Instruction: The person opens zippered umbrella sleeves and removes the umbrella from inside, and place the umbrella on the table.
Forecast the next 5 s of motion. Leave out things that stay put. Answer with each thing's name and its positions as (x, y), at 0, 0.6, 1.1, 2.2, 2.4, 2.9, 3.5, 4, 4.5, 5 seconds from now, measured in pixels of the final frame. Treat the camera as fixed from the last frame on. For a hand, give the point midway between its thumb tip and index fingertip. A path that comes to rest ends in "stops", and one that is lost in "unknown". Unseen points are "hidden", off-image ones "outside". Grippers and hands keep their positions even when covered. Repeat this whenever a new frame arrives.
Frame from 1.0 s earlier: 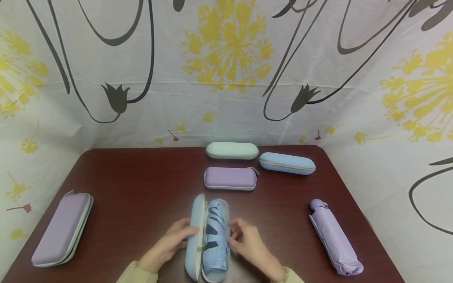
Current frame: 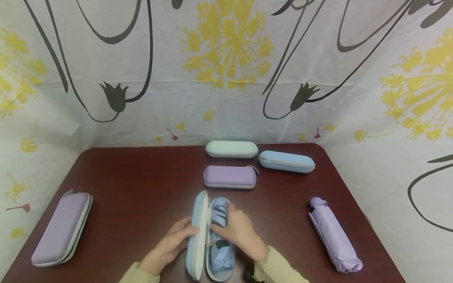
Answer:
light blue zippered umbrella case: (204, 236) (204, 236) (204, 236) (161, 223) (143, 218) (119, 214) (107, 216) (105, 215) (100, 215) (100, 215)
blue and black folded umbrella: (222, 236) (222, 236) (226, 233) (296, 231) (305, 235) (311, 237) (317, 237) (315, 237) (305, 240) (313, 239)
left hand: (204, 223) (205, 223) (206, 223) (156, 211) (137, 207) (116, 202) (110, 205) (105, 204) (142, 188) (195, 169)
right hand: (224, 215) (225, 213) (231, 210) (302, 213) (310, 217) (317, 217) (322, 218) (318, 215) (300, 207) (268, 183)

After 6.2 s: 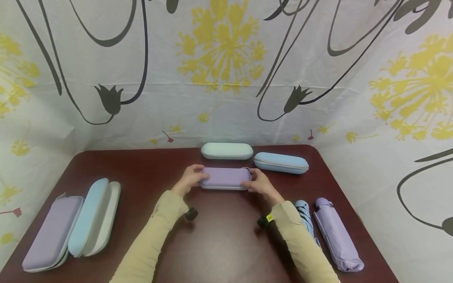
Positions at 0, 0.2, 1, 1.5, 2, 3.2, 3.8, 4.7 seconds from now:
small purple zippered umbrella case: (226, 178) (225, 179) (207, 193) (202, 205) (201, 212) stops
left hand: (210, 172) (210, 172) (191, 188) (184, 201) (183, 207) (188, 211) stops
right hand: (250, 177) (250, 178) (233, 192) (228, 204) (232, 207) (229, 199) (230, 199) (238, 205)

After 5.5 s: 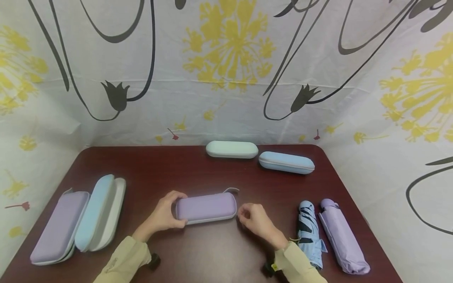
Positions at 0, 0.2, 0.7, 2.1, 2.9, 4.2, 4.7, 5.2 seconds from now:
small purple zippered umbrella case: (206, 208) (206, 209) (206, 208) (210, 207) (211, 209) (211, 213) stops
left hand: (191, 211) (191, 211) (192, 214) (200, 220) (197, 206) (221, 194) (212, 195) (208, 197)
right hand: (244, 217) (244, 217) (241, 215) (228, 219) (231, 217) stops

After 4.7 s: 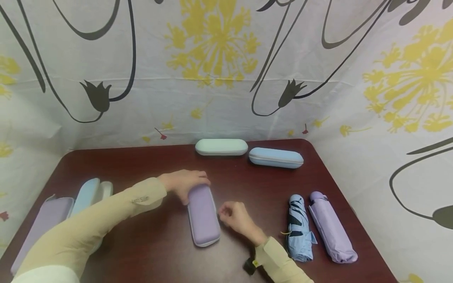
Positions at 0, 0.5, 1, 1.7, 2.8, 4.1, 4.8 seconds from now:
left hand: (202, 194) (198, 197) (196, 198) (193, 201) (189, 206) (191, 210) (191, 211)
right hand: (225, 215) (225, 214) (227, 216) (235, 218) (241, 221) (238, 225) (219, 227)

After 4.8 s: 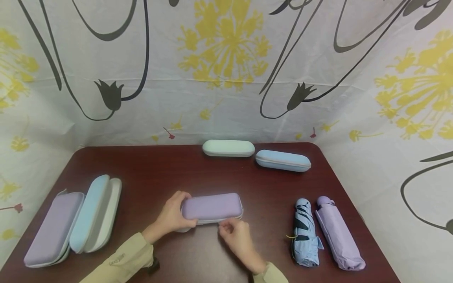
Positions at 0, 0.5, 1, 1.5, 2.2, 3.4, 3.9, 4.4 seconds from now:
left hand: (198, 211) (198, 211) (197, 211) (195, 210) (198, 193) (213, 184) (216, 202) (210, 203)
right hand: (225, 228) (216, 229) (212, 228) (235, 203) (238, 216) (231, 228) (231, 210) (226, 211)

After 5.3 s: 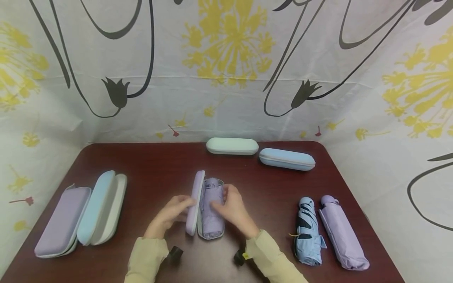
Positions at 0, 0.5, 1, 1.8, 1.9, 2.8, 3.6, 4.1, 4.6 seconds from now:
small purple zippered umbrella case: (201, 204) (198, 204) (199, 204) (193, 202) (186, 200) (144, 195) (139, 195) (139, 193) (133, 191)
small purple folded umbrella: (212, 208) (212, 208) (212, 208) (244, 210) (254, 215) (295, 228) (305, 231) (307, 229) (301, 228)
left hand: (198, 202) (196, 203) (196, 203) (183, 200) (176, 198) (143, 193) (139, 196) (140, 191) (175, 163)
right hand: (221, 196) (215, 196) (213, 197) (249, 197) (260, 201) (300, 215) (308, 217) (309, 213) (272, 178)

